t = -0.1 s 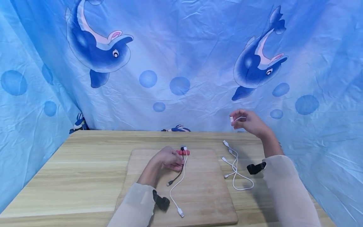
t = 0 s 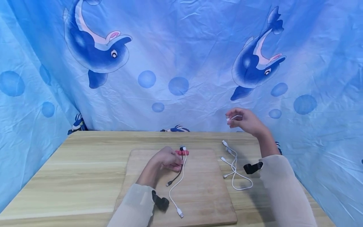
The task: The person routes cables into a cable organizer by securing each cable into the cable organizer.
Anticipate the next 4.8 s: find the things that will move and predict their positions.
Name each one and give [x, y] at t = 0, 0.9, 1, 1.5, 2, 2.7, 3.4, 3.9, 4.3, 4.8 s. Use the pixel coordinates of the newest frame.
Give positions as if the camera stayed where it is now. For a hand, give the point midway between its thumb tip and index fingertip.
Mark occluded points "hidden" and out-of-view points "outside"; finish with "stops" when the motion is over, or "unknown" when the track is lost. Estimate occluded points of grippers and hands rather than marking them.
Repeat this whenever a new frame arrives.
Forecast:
short white USB cable: [230, 131] [206, 133] [204, 134] [189, 138] [184, 140] [182, 147] [176, 164] [176, 166] stops
left hand: [179, 164] [178, 158] [178, 157] [182, 147] [183, 147] [179, 151] [174, 165] [174, 168] [174, 169] [173, 171]
right hand: [226, 120] [203, 119] [200, 119] [188, 121] [186, 119] [187, 126] [175, 144] [175, 147] stops

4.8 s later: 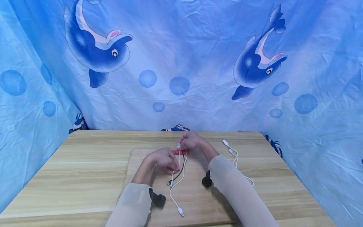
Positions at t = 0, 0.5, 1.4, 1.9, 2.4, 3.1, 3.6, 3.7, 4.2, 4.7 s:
right hand: [176, 148] [176, 148] [176, 148] [175, 148] [181, 141] [206, 137] [223, 141] [224, 141] [223, 144] [226, 146]

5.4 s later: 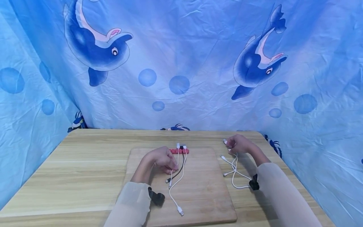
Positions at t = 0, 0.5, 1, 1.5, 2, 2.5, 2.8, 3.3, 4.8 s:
short white USB cable: [232, 163] [232, 163] [233, 162] [234, 161] [229, 156] [226, 145] [220, 136] [200, 133] [178, 151]
left hand: [174, 170] [173, 170] [174, 170] [175, 170] [173, 168] [171, 161] [172, 154] [176, 144] [174, 152]
right hand: [226, 151] [226, 152] [226, 150] [223, 144] [220, 137] [218, 128] [214, 121] [197, 114] [171, 131]

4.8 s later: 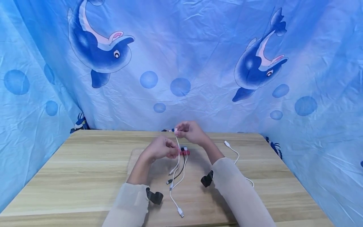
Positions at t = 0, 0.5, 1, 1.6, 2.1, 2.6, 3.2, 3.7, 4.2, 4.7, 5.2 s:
short white USB cable: [179, 152] [177, 163] [175, 165] [175, 166] [175, 165] [175, 165] [174, 164] [175, 165] [175, 167] [173, 170] [170, 175]
left hand: [175, 153] [174, 161] [171, 165] [170, 168] [171, 166] [171, 166] [170, 164] [171, 167] [170, 168] [169, 171] [165, 175]
right hand: [172, 133] [175, 143] [175, 147] [173, 149] [173, 148] [173, 148] [173, 148] [173, 148] [173, 147] [182, 144] [200, 145]

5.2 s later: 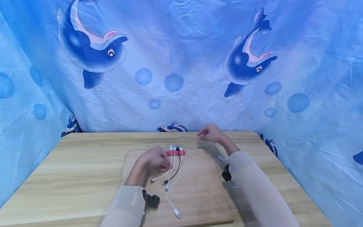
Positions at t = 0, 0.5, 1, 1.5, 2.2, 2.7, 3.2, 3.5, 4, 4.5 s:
short white USB cable: [171, 167] [172, 164] [175, 161] [172, 156] stops
long white USB cable: [228, 175] [228, 175] [230, 168] [227, 165] [227, 166] [228, 165] [227, 159] [226, 153] [215, 141] [201, 136]
left hand: [166, 168] [167, 167] [169, 163] [168, 158] [165, 155] [167, 150] [170, 148] [177, 148] [191, 147] [198, 135]
right hand: [196, 138] [214, 137] [218, 137] [218, 137] [217, 139] [219, 136] [221, 124] [221, 117] [215, 107] [202, 98]

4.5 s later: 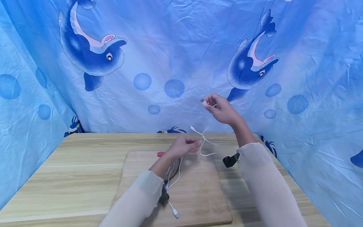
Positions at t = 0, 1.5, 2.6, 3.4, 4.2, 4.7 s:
long white USB cable: [202, 145] [169, 167] [159, 191] stops
left hand: [198, 143] [170, 164] [157, 192] stops
right hand: [203, 104] [174, 116] [164, 148] stops

